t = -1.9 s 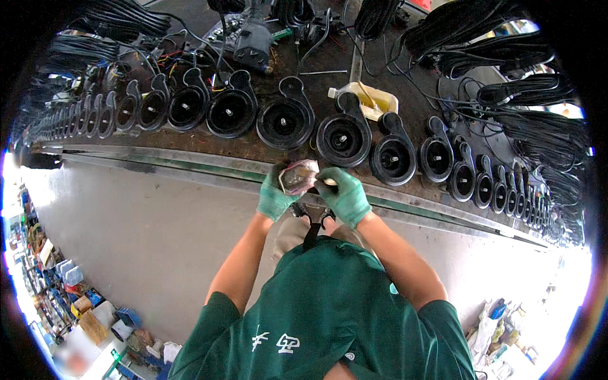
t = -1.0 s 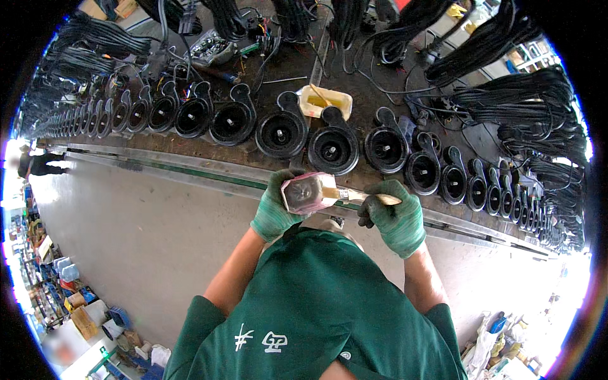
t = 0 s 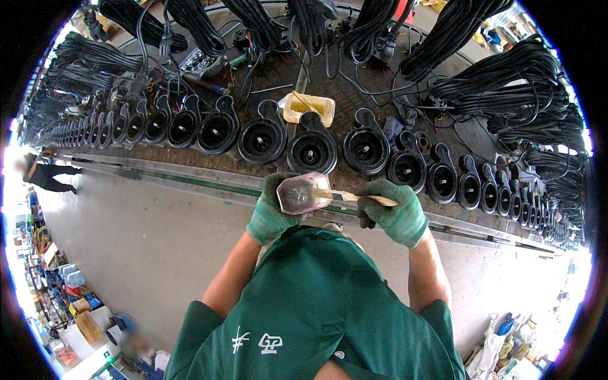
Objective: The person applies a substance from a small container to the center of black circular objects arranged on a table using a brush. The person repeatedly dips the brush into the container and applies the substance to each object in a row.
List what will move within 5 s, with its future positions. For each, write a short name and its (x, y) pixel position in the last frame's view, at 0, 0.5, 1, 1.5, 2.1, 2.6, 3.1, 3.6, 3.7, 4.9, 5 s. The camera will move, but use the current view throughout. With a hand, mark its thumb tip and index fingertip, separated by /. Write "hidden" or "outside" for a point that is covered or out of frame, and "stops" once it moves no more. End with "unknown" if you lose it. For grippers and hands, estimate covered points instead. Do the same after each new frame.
small pink translucent plastic container: (303, 193) (279, 189) (262, 204) (259, 207) (265, 213) (268, 216) (299, 214) (314, 230) (309, 227) (345, 229) (349, 232)
small wooden-handled paintbrush: (354, 198) (364, 167) (318, 146) (356, 141) (374, 138) (380, 149) (441, 181) (405, 165) (406, 169) (448, 177) (444, 171)
left hand: (312, 216)/(291, 177) (291, 213)/(267, 178) (279, 223)/(252, 192) (278, 225)/(254, 196) (280, 231)/(265, 198) (288, 233)/(268, 201) (320, 232)/(301, 198) (335, 245)/(316, 213) (328, 244)/(308, 212) (356, 243)/(350, 213) (361, 246)/(352, 216)
right hand: (365, 204)/(362, 193) (371, 169)/(367, 164) (307, 145)/(311, 141) (363, 146)/(363, 136) (368, 141)/(370, 138) (377, 155)/(374, 149) (445, 187)/(444, 177) (399, 164)/(401, 160) (402, 173)/(404, 167) (445, 176)/(443, 173) (442, 170)/(439, 168)

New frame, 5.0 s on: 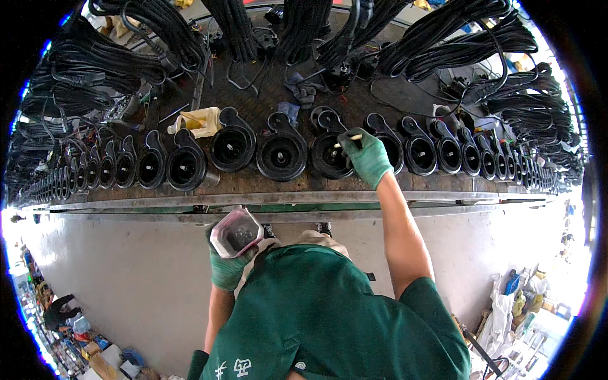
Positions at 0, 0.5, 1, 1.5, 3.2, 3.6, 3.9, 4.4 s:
small pink translucent plastic container: (237, 233) (250, 236) (261, 231) (276, 229) (268, 230) (268, 229) (270, 227) (281, 228)
small wooden-handled paintbrush: (348, 141) (336, 151) (406, 140) (410, 159) (389, 165) (394, 166) (415, 162) (394, 155)
left hand: (255, 244)/(236, 216) (268, 246)/(247, 218) (283, 242)/(256, 213) (290, 242)/(268, 211) (284, 247)/(262, 216) (281, 242)/(259, 213) (284, 241)/(263, 210) (292, 236)/(275, 211)
right hand: (343, 141)/(342, 139) (339, 159)/(334, 151) (413, 152)/(408, 142) (412, 160)/(410, 152) (387, 166)/(388, 162) (396, 191)/(398, 175) (418, 179)/(418, 166) (395, 156)/(391, 151)

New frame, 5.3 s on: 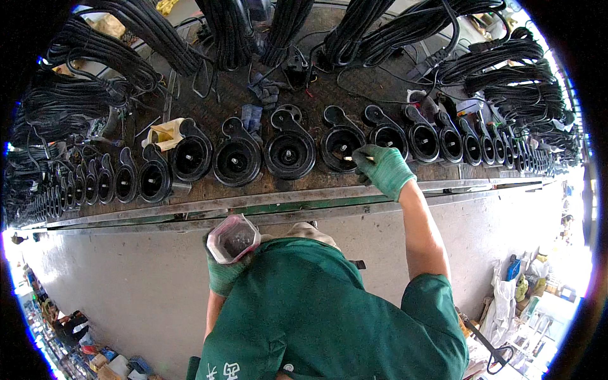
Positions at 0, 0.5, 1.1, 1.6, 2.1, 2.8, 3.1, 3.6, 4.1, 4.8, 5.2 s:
small pink translucent plastic container: (234, 238) (232, 238) (244, 228) (270, 212) stops
small wooden-handled paintbrush: (359, 159) (383, 152) (386, 150) (389, 168) (398, 176) (411, 206) (414, 211) (414, 214) (414, 217) (412, 204) (397, 166)
left hand: (253, 250)/(230, 223) (253, 250)/(230, 222) (262, 239)/(238, 214) (276, 220)/(264, 199) (254, 202)/(253, 184) (323, 153)/(330, 143) (321, 148)/(329, 142) (327, 140)/(331, 132) (327, 140)/(325, 135) (280, 104)/(304, 90) (236, 194)/(229, 175)
right hand: (354, 159)/(357, 156) (390, 159)/(390, 150) (398, 155)/(396, 149) (409, 178)/(403, 172) (417, 186)/(410, 181) (425, 222)/(420, 216) (428, 226)/(423, 220) (429, 230)/(423, 224) (428, 234)/(422, 227) (429, 220)/(422, 214) (407, 176)/(408, 167)

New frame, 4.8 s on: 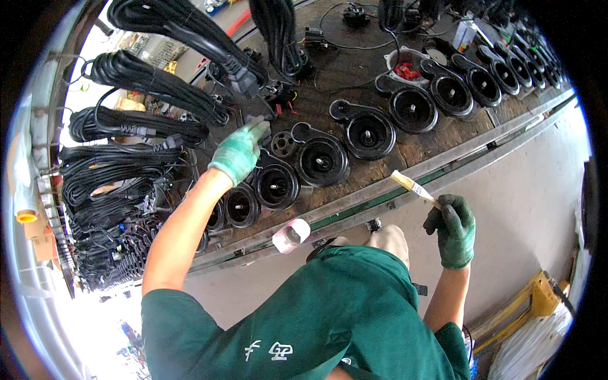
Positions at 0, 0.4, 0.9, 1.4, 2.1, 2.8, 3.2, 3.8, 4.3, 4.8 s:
small pink translucent plastic container: (291, 236) (291, 236) (291, 236) (292, 236) (291, 242) (351, 208) (340, 206) (320, 202) (312, 221) (312, 227)
small wooden-handled paintbrush: (422, 193) (377, 159) (340, 145) (335, 155) (345, 131) (381, 197) (396, 182) (407, 124) (367, 128) (377, 113)
left hand: (253, 146)/(267, 123) (246, 234)/(237, 220) (298, 258)/(270, 239) (314, 240)/(297, 222) (320, 244)/(288, 232) (368, 213)/(330, 189) (361, 210)/(325, 188) (346, 214)/(306, 198) (341, 230)/(302, 218) (342, 234)/(300, 221)
right hand: (447, 206)/(439, 199) (392, 166)/(391, 154) (339, 148)/(339, 141) (330, 160)/(336, 156) (359, 134)/(349, 125) (389, 204)/(382, 190) (409, 180)/(399, 171) (415, 114)/(413, 113) (359, 132)/(361, 127) (382, 118)/(374, 112)

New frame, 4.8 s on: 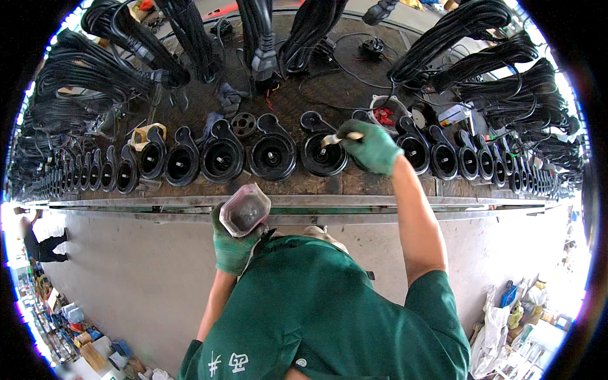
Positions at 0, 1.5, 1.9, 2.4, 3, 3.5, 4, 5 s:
small pink translucent plastic container: (244, 210) (290, 217) (301, 214) (326, 226) (365, 214) (397, 204) (391, 195) (393, 199)
small wooden-handled paintbrush: (341, 138) (403, 140) (438, 163) (407, 147) (425, 142) (436, 206) (450, 197) (447, 153)
left hand: (264, 227)/(231, 201) (303, 230)/(277, 203) (311, 229)/(288, 200) (338, 239)/(315, 213) (376, 228)/(352, 202) (399, 221)/(381, 186) (393, 210)/(377, 180) (404, 214)/(386, 186)
right hand: (343, 144)/(339, 136) (408, 147)/(403, 137) (443, 164)/(441, 161) (404, 146)/(403, 143) (429, 147)/(423, 141) (440, 216)/(436, 202) (457, 203)/(453, 193) (445, 154)/(443, 150)

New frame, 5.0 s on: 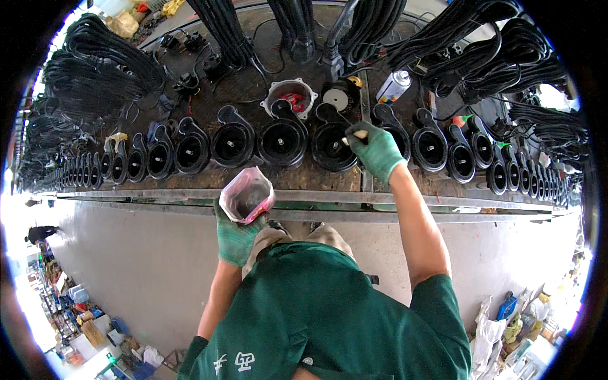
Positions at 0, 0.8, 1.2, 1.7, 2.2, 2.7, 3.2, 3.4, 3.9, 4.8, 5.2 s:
small pink translucent plastic container: (247, 196) (250, 196) (264, 203) (290, 221) (298, 220) (313, 217) (322, 216) (339, 214) (370, 220) (355, 219) (415, 208)
small wooden-handled paintbrush: (353, 137) (393, 142) (408, 150) (391, 144) (455, 138) (427, 137) (431, 143) (458, 141) (465, 163) (467, 159) (505, 187)
left hand: (270, 213)/(239, 182) (264, 218)/(239, 190) (281, 221)/(256, 195) (313, 233)/(283, 209) (321, 232)/(291, 206) (333, 231)/(309, 201) (341, 229)/(318, 199) (358, 228)/(336, 196) (384, 233)/(369, 203) (367, 235)/(348, 206) (420, 221)/(407, 193)
right hand: (347, 137)/(350, 133) (396, 148)/(395, 141) (405, 151)/(405, 148) (389, 149)/(387, 144) (462, 137)/(459, 126) (420, 137)/(418, 135) (433, 147)/(429, 139) (461, 148)/(456, 138) (463, 164)/(462, 159) (467, 165)/(462, 162) (510, 197)/(513, 187)

